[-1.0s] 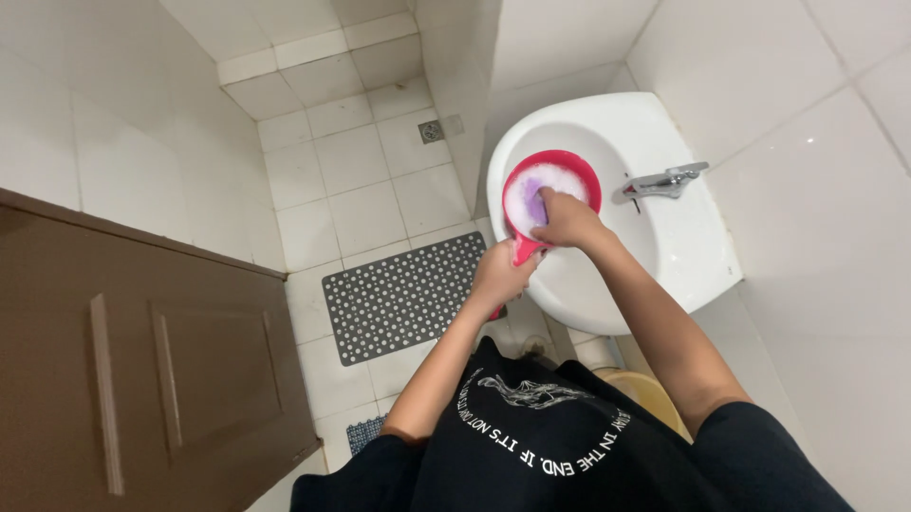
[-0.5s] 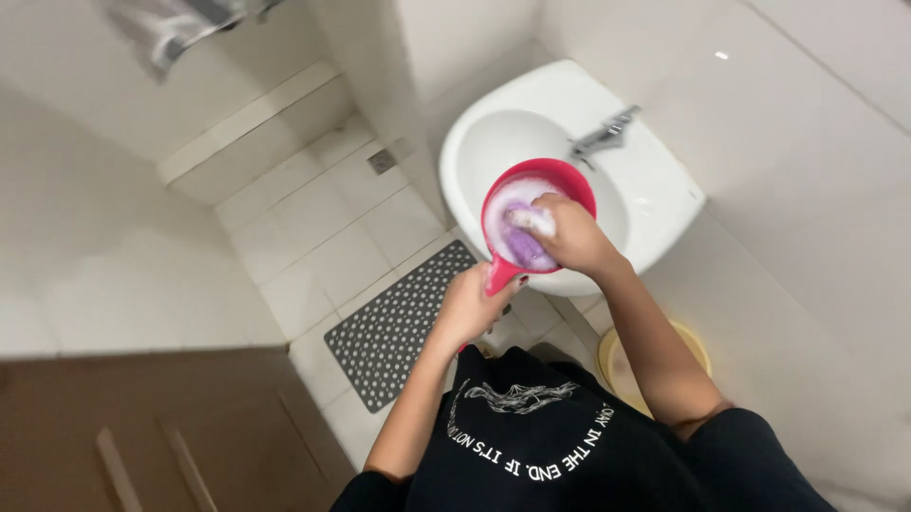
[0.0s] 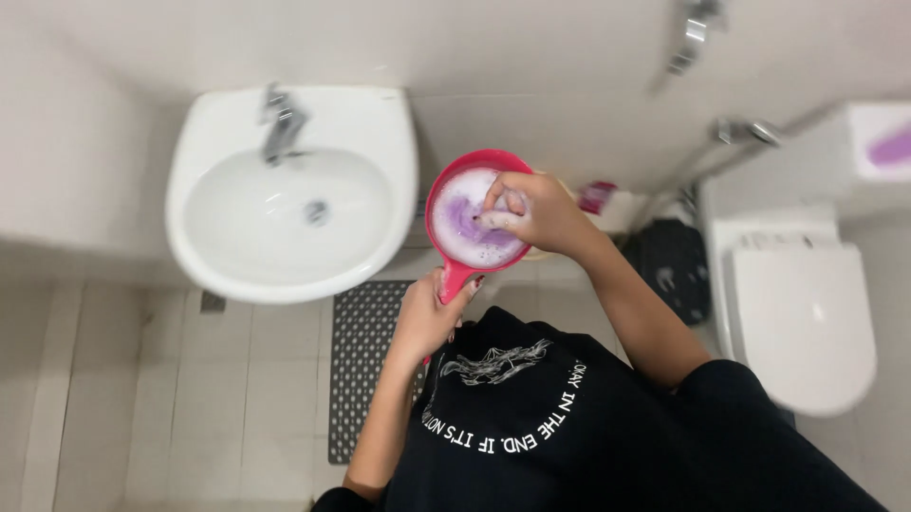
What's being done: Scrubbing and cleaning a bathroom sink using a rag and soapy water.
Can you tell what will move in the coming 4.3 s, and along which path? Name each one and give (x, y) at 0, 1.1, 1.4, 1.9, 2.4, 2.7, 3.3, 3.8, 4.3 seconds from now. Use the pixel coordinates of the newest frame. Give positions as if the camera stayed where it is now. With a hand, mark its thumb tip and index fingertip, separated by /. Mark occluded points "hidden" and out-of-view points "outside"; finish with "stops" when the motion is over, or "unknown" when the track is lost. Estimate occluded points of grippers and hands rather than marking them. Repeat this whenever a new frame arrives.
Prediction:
red plastic water dipper: (480, 213) (737, 312) (807, 286) outside outside outside outside outside outside
purple rag: (471, 219) (708, 300) (751, 265) outside outside (567, 484) outside outside outside
left hand: (476, 286)/(464, 290) (687, 340)/(663, 331) (749, 303)/(723, 289) outside/(782, 495) (605, 502)/(614, 487) (572, 474)/(581, 461) (588, 505)/(596, 489) outside outside
right hand: (487, 231)/(496, 211) (689, 316)/(719, 284) (743, 280)/(764, 254) outside (602, 510)/outside (561, 466)/(584, 492) outside outside outside

